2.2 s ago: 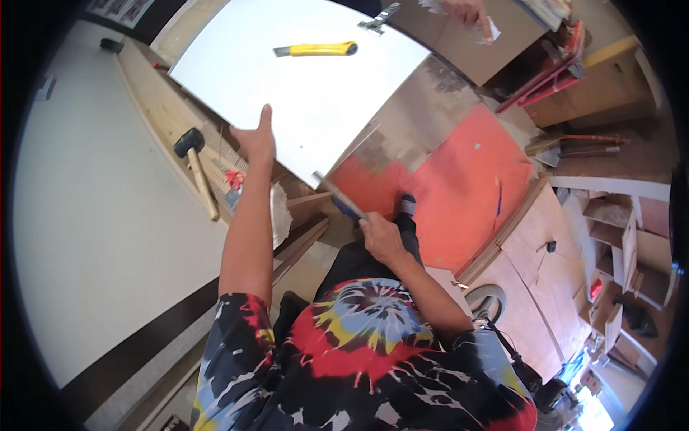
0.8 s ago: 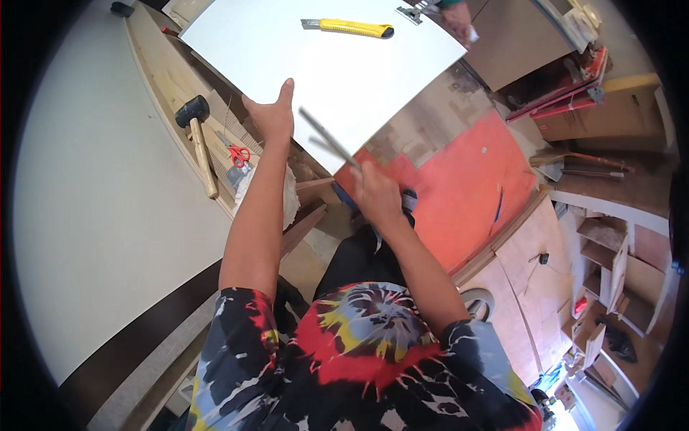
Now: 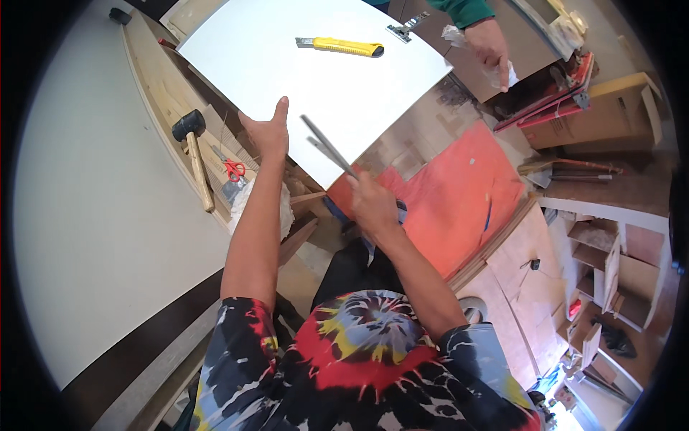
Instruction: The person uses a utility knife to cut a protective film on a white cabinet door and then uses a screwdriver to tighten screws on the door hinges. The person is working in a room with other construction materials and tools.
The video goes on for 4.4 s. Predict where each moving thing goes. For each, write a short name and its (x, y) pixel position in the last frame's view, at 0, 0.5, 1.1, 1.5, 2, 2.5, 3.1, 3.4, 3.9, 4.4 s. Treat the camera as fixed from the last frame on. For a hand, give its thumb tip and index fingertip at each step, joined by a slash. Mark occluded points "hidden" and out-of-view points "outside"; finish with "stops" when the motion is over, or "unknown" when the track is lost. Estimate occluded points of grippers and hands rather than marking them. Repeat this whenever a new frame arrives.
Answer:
metal hand file with red and black handle: (342, 164) (349, 207) (361, 138) (372, 140) (363, 196) (364, 163) (349, 178) (367, 131) (359, 196) (360, 187)
right hand: (349, 192)/(362, 198) (359, 213)/(371, 218) (371, 171)/(377, 176) (377, 177)/(382, 181) (372, 196)/(378, 199) (370, 177)/(378, 181) (357, 185)/(365, 188) (367, 164)/(374, 167) (370, 203)/(379, 206) (375, 200)/(380, 196)

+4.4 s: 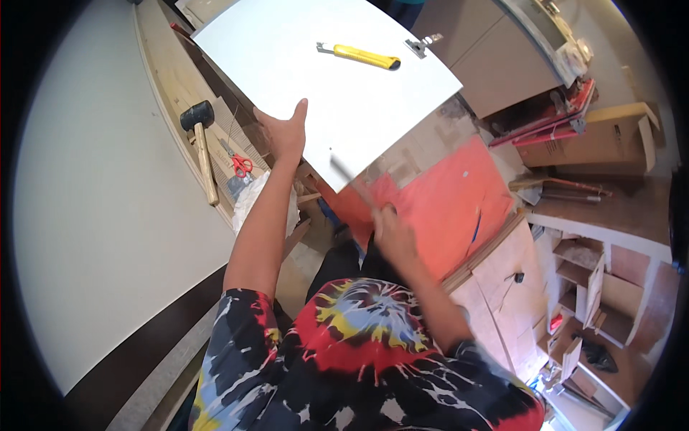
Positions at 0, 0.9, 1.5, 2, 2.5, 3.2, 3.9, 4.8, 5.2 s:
metal hand file with red and black handle: (364, 193) (355, 181) (364, 193) (367, 213) (356, 172) (364, 181) (378, 158) (457, 137) (406, 245)
left hand: (306, 103)/(255, 110) (308, 101)/(256, 106) (311, 102)/(259, 103) (310, 102)/(258, 107) (310, 100)/(257, 104) (309, 100)/(258, 106) (307, 100)/(254, 105) (362, 173)/(350, 158) (302, 209)/(286, 206)
right hand: (378, 207)/(382, 203) (367, 203)/(377, 206) (361, 205)/(372, 209) (372, 228)/(381, 232) (366, 196)/(375, 197) (377, 204)/(383, 203) (388, 181)/(394, 182) (442, 157)/(436, 158) (407, 243)/(409, 234)

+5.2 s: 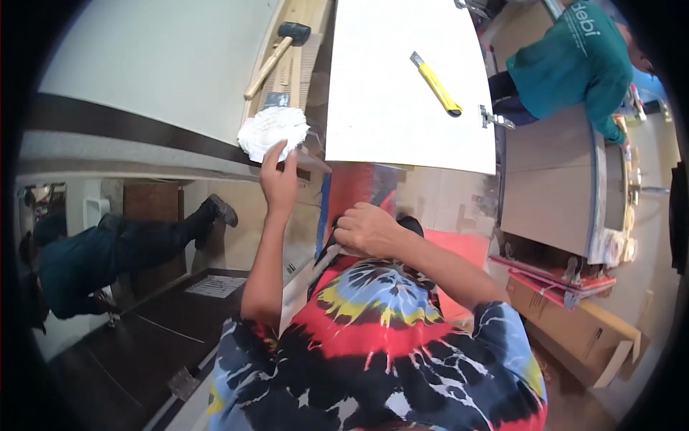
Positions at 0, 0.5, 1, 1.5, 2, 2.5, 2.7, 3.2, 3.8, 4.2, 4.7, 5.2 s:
metal hand file with red and black handle: (338, 245) (352, 251) (356, 256) (375, 249) (378, 232) (520, 182) (500, 179) (520, 177) (507, 207) (461, 222) (388, 186) (396, 167)
left hand: (293, 154)/(286, 144) (356, 302)/(360, 305) (384, 313)/(385, 310) (372, 309)/(370, 307) (349, 249)/(342, 246) (344, 148)/(335, 144) (339, 156)/(331, 148) (360, 165)/(352, 156) (371, 187)/(369, 155) (412, 203)/(421, 183) (391, 99)/(377, 74) (393, 104)/(380, 77)
right hand: (340, 245)/(348, 239) (348, 236)/(354, 228) (355, 244)/(354, 238) (371, 232)/(366, 229) (388, 226)/(387, 220) (514, 164)/(509, 174) (495, 160)/(491, 172) (516, 163)/(511, 169) (509, 206)/(500, 204) (454, 232)/(446, 230) (385, 199)/(390, 206) (397, 185)/(400, 191)

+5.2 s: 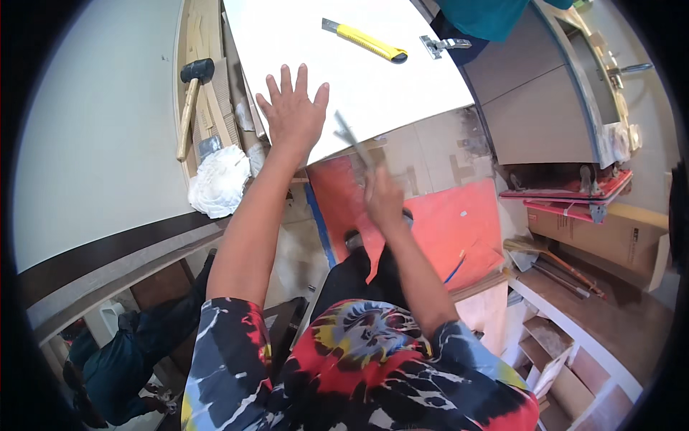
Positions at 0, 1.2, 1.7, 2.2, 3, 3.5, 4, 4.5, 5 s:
metal hand file with red and black handle: (363, 153) (413, 113) (396, 148) (385, 170) (405, 126) (375, 164) (371, 160) (450, 54) (472, 43)
right hand: (372, 172)/(378, 176) (403, 146)/(409, 152) (396, 169)/(403, 175) (393, 180)/(399, 179) (391, 161)/(398, 165) (383, 184)/(394, 191) (387, 172)/(399, 174) (461, 69)/(455, 87) (473, 52)/(471, 69)

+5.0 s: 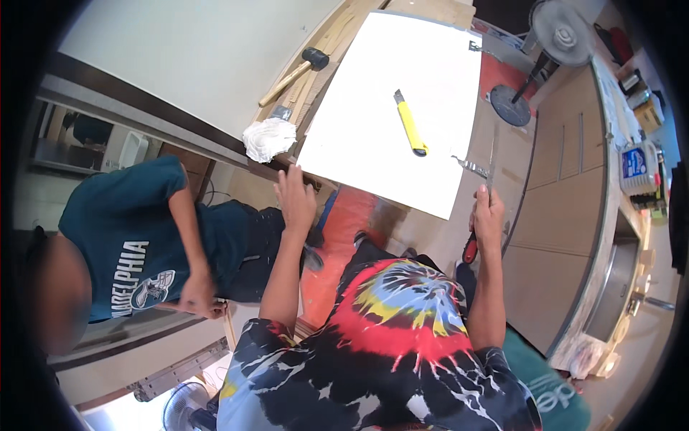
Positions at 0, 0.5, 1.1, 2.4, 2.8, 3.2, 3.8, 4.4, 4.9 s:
metal hand file with red and black handle: (490, 178) (500, 203) (487, 242) (443, 208) (432, 208) (425, 215) (423, 218) (422, 227) (429, 222)
left hand: (310, 189)/(301, 167) (292, 184)/(273, 163) (367, 210)/(371, 179) unknown
right hand: (483, 184)/(475, 197) (496, 212)/(484, 220) (489, 240)/(478, 243) (427, 216)/(429, 225) (413, 218)/(414, 227) (409, 224)/(411, 234) (415, 226)/(414, 234) (413, 232)/(413, 239) (420, 230)/(420, 236)

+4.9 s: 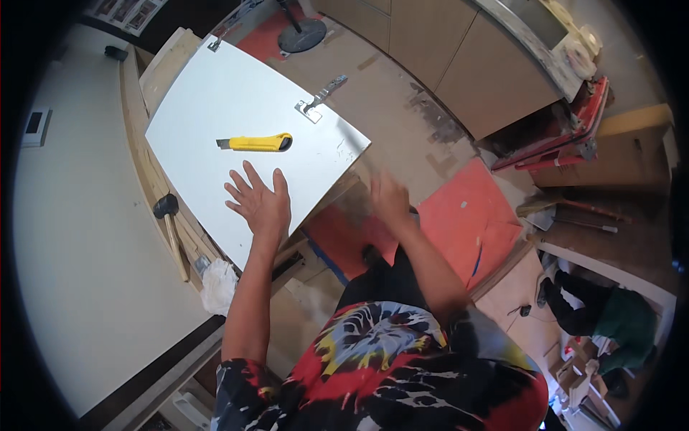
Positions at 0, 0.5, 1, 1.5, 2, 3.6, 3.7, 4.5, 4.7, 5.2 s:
metal hand file with red and black handle: (368, 164) (385, 143) (361, 204) (380, 137) (347, 199) (490, 150) (496, 151) (443, 76) (373, 76) (211, 230)
left hand: (278, 174)/(243, 165) (278, 172)/(243, 164) (279, 171)/(244, 165) (282, 168)/(247, 161) (274, 165)/(243, 159) (307, 233)/(271, 213) (315, 227)/(278, 206) (296, 268)/(268, 260) (280, 287)/(256, 288) (276, 269)/(277, 264)
right hand: (372, 178)/(379, 181) (381, 196)/(389, 198) (371, 220)/(379, 220) (383, 167)/(391, 173) (358, 213)/(368, 212) (480, 150)/(478, 159) (486, 157)/(484, 167) (434, 81)/(438, 89) (368, 81)/(371, 91) (216, 240)/(226, 241)

